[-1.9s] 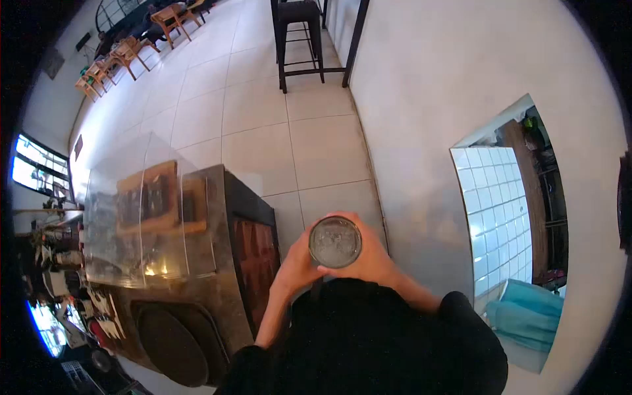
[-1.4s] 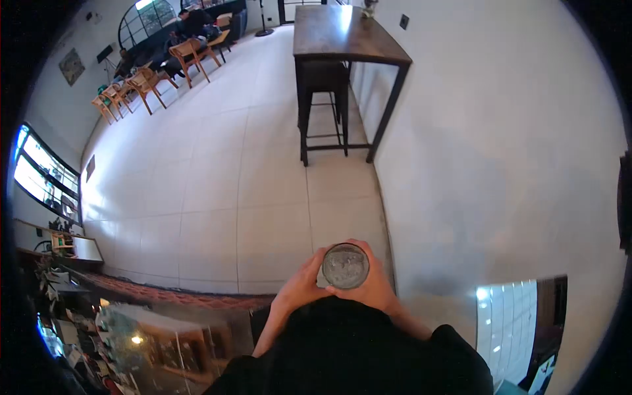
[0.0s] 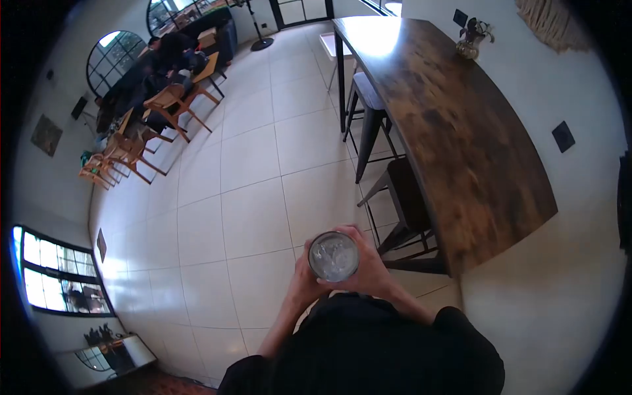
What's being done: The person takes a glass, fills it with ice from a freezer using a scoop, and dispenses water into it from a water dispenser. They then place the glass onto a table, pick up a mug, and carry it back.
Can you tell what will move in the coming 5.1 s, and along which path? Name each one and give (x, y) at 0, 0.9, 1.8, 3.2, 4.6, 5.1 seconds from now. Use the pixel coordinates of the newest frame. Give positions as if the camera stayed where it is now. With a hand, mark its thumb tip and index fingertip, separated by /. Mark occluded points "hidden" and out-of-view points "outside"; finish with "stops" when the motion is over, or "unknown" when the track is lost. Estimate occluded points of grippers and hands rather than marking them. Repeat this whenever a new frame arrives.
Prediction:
clear glass of ice water: (333, 257) (235, 72) (209, 37) (198, 67) (193, 75) (193, 74)
left hand: (340, 276)/(324, 239) (238, 83)/(235, 70) (213, 42)/(209, 38) (200, 69)/(197, 67) (196, 78)/(193, 78) (195, 77)/(194, 78)
right hand: (322, 281)/(332, 230) (223, 74)/(233, 59) (205, 37)/(209, 30) (198, 66)/(200, 62) (194, 74)/(195, 69) (192, 72)/(195, 68)

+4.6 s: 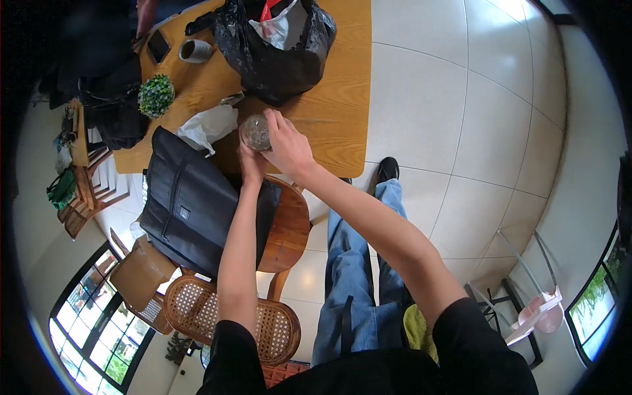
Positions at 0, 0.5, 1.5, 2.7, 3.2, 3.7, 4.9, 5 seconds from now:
yellow-green and grey cloth: (421, 331) (421, 331) (410, 303) (422, 390) outside (418, 370) (459, 367) (453, 367)
left hand: (272, 139)/(255, 123) (271, 140)/(258, 128) (362, 266)/(352, 244) outside outside outside outside outside
right hand: (268, 151)/(269, 113) (261, 154)/(267, 104) (409, 370)/(411, 350) outside outside outside outside outside

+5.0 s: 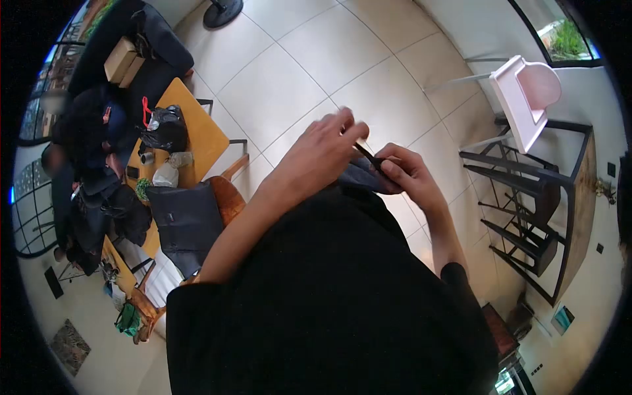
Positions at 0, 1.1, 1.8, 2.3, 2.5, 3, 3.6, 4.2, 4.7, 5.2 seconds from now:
grey mug with dark inside: (146, 156) (146, 156) (146, 156) (146, 156) (146, 156) (145, 160) (150, 158) (143, 165) (126, 167) (109, 150)
yellow-green and grey cloth: (367, 174) (398, 171) (380, 175) (310, 137) stops
left hand: (351, 152)/(356, 138) (366, 185)/(367, 177) (339, 144)/(335, 149) (210, 161)/(210, 161) (182, 170)/(184, 169) (201, 155)/(205, 154) (208, 157)/(209, 157) (198, 163)/(200, 162) (167, 179)/(170, 177) (108, 158)/(123, 146)
right hand: (383, 164)/(373, 164) (374, 179)/(379, 168) (377, 184)/(381, 169) (171, 159)/(168, 142) (151, 162)/(143, 152) (148, 164)/(138, 155) (154, 160)/(143, 158) (147, 165)/(138, 164) (127, 167)/(120, 166) (110, 154)/(100, 149)

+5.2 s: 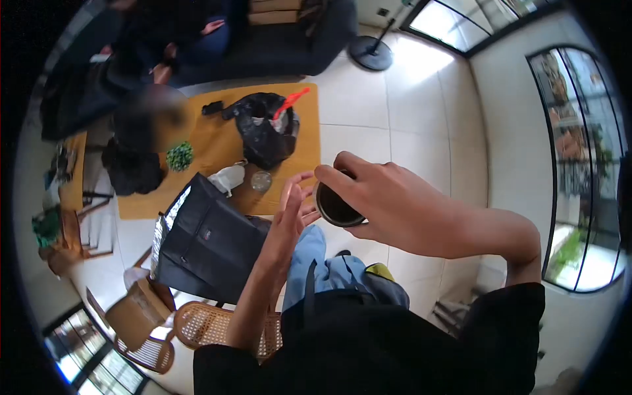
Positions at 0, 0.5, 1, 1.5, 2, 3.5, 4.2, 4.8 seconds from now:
grey mug with dark inside: (341, 199) (462, 335) (464, 375) (487, 380) outside outside outside outside
left hand: (292, 182)/(311, 174) (457, 322)/(453, 298) (471, 364)/(461, 358) (497, 373)/(486, 370) (488, 391)/(473, 392) outside outside outside
right hand: (355, 225)/(328, 177) (461, 352)/(473, 331) (468, 394)/(482, 382) (486, 392)/(502, 383) outside outside outside outside

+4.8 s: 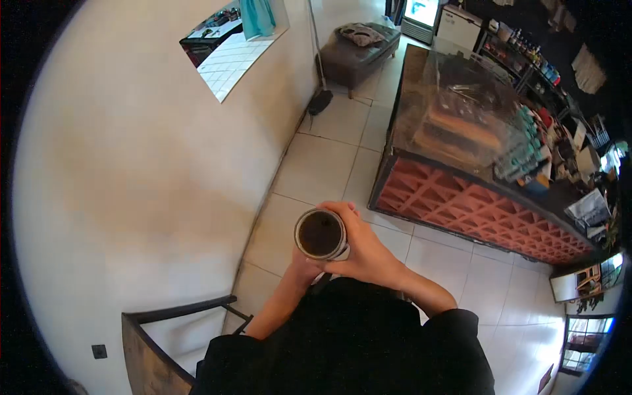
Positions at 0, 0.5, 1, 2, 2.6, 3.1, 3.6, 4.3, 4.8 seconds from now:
grey mug with dark inside: (321, 235) (304, 96) (300, 40) (359, 1) (410, 1) (448, 8) (483, 21) (523, 46) (548, 66)
left hand: (322, 218)/(339, 203) (298, 99)/(311, 96) (297, 40)/(312, 45) (359, 1)/(369, 3) (411, 1)/(419, 4) (449, 8)/(455, 13) (484, 22)/(489, 26) (524, 48)/(528, 51) (548, 68)/(551, 71)
right hand: (318, 261)/(322, 204) (301, 100)/(305, 70) (290, 37)/(303, 26) outside outside (443, 6)/(453, 6) (478, 18)/(486, 20) (521, 43)/(527, 45) (546, 62)/(551, 64)

